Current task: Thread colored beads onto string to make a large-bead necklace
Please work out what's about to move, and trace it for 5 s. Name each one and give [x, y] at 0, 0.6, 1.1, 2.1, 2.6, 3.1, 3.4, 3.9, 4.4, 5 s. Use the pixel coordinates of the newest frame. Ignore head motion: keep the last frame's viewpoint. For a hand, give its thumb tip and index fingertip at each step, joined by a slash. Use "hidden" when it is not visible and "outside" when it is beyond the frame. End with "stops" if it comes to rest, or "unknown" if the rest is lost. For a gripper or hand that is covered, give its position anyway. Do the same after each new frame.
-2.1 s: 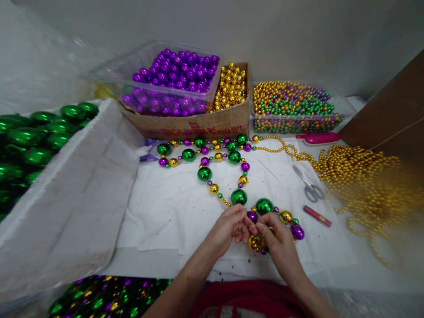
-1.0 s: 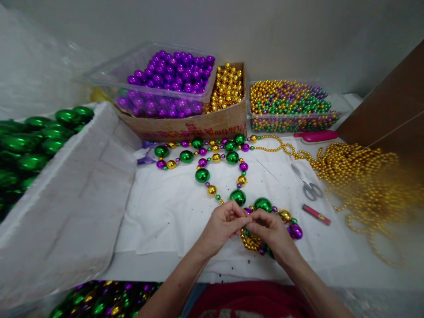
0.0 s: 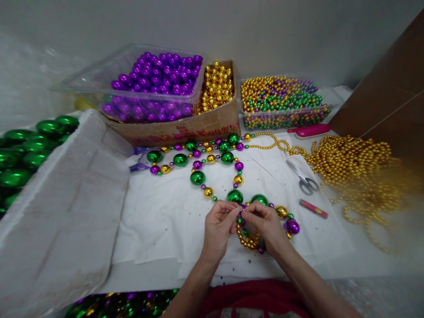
green, purple and gold large-bead necklace: [236, 198] [233, 201] [237, 204] [229, 203] [228, 203] [233, 200] [234, 201] [234, 199] stops
left hand: [240, 210]/[235, 212] [218, 217]/[215, 228] [232, 221]/[228, 232] [221, 210]/[223, 221] [219, 208]/[220, 218] [231, 206]/[227, 217] [234, 204]/[230, 214] [245, 208]/[242, 212] [253, 215]/[247, 219] [249, 214]/[244, 213]
right hand: [243, 213]/[245, 219] [266, 214]/[271, 222] [264, 222]/[272, 228] unknown

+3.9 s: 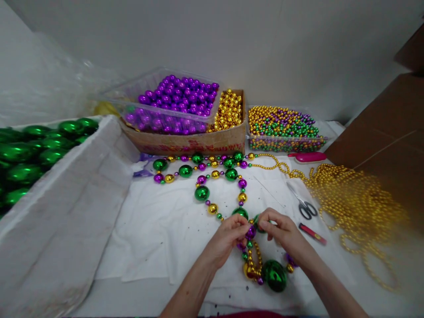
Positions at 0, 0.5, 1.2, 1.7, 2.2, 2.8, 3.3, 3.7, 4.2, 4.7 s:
left hand: [251, 225]/[247, 230] [259, 234]/[252, 238] [255, 232]/[250, 230] [256, 238]/[250, 232] [255, 236]/[252, 228] [246, 228]/[245, 229] [246, 230]/[248, 233] [245, 230]/[248, 233] [244, 224]/[249, 224] [244, 228]/[248, 231]
right hand: [258, 222]/[261, 231] [253, 214]/[253, 222] [257, 237]/[256, 236] [253, 227]/[253, 235] [254, 237]/[249, 232] [247, 232]/[246, 237] [250, 231]/[250, 237] [249, 233]/[250, 238] [250, 224]/[244, 221] [269, 217]/[268, 227]

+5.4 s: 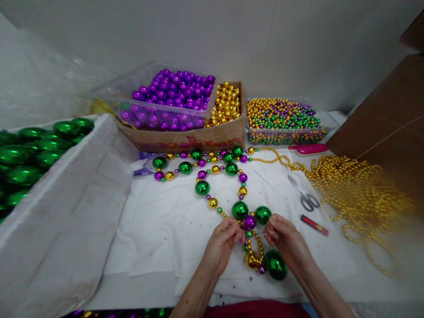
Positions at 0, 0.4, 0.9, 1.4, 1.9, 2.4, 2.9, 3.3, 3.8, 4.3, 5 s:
green, purple and gold large-bead necklace: [240, 212] [242, 212] [244, 205] [247, 203] [251, 206] [257, 209] [297, 234] [251, 206] [256, 214] stops
black-handled scissors: [305, 196] [305, 196] [305, 196] [305, 196] [305, 196] [319, 202] [337, 297] [351, 256] [374, 287] [372, 289] [367, 288]
left hand: [237, 222]/[235, 234] [240, 224]/[238, 236] [269, 226]/[269, 232] [263, 216]/[266, 212] [281, 224]/[281, 230] [301, 229]/[297, 236] [341, 223]/[327, 232] [315, 222]/[305, 224] [321, 231]/[310, 236] [327, 241]/[317, 246] [328, 244]/[316, 247]
right hand: [270, 220]/[276, 231] [272, 221]/[278, 235] [278, 209]/[272, 219] [269, 221]/[266, 226] [299, 198]/[294, 200] [323, 211]/[318, 199] [314, 284]/[289, 254] [346, 267]/[337, 253] outside/[353, 291] [366, 314]/[340, 290] [363, 317]/[341, 292]

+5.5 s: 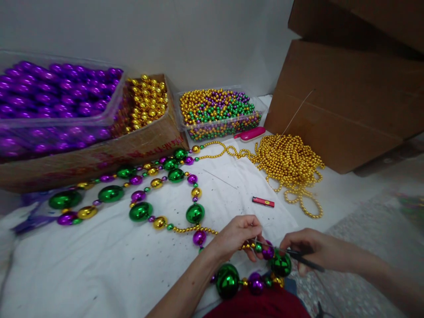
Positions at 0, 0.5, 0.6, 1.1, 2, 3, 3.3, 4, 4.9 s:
green, purple and gold large-bead necklace: [198, 229] [198, 230] [198, 229] [197, 229] [199, 230] [195, 232] [192, 234] [182, 236] [188, 232]
black-handled scissors: [291, 253] [290, 253] [294, 252] [267, 189] [271, 190] stops
red lighter: [263, 201] [263, 201] [263, 201] [263, 201] [263, 201] [265, 225] [266, 236] [244, 219] [256, 229]
left hand: [265, 230]/[261, 236] [263, 229]/[259, 235] [260, 226]/[256, 233] [260, 225]/[256, 232] [307, 265]/[314, 274] [269, 232]/[265, 239] [248, 220]/[252, 220] [221, 225]/[225, 219] [234, 227]/[237, 224]
right hand: [294, 277]/[282, 263] [295, 280]/[284, 266] [304, 283]/[288, 264] [273, 194]/[265, 186] [272, 195]/[273, 191] [275, 230]/[269, 226] [255, 242]/[252, 239] [237, 223]/[238, 222] [256, 215]/[247, 236]

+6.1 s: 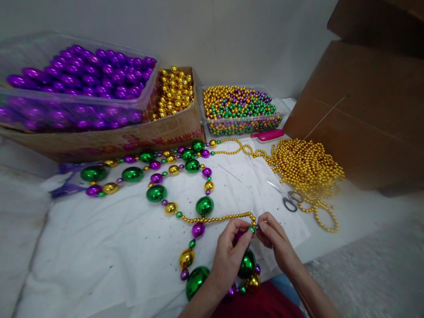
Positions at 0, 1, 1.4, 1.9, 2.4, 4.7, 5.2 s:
green, purple and gold large-bead necklace: [201, 221] [201, 221] [201, 221] [200, 221] [193, 227] hidden [79, 277]
red lighter: [260, 229] [265, 231] [263, 230] [270, 225] [274, 212] [286, 268] [286, 268]
left hand: [253, 232]/[253, 229] [254, 234]/[252, 228] [254, 234]/[253, 228] [255, 233]/[252, 228] [232, 212]/[244, 219] unknown
right hand: [261, 222]/[260, 230] [267, 227]/[268, 232] [266, 227]/[268, 231] [275, 222]/[273, 223] [265, 219]/[263, 206] outside/[122, 258] [245, 183]/[243, 200]

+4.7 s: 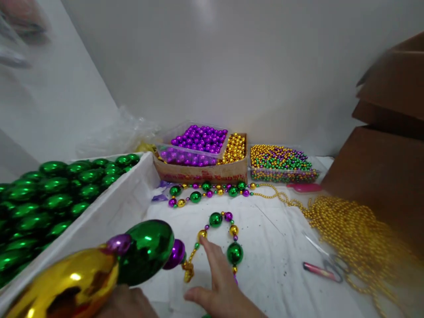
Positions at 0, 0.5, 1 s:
green, purple and gold large-bead necklace: hidden [209, 227] [224, 238]
right hand: [186, 306]/[200, 243] [285, 211]/[283, 222] [288, 211]/[280, 216]

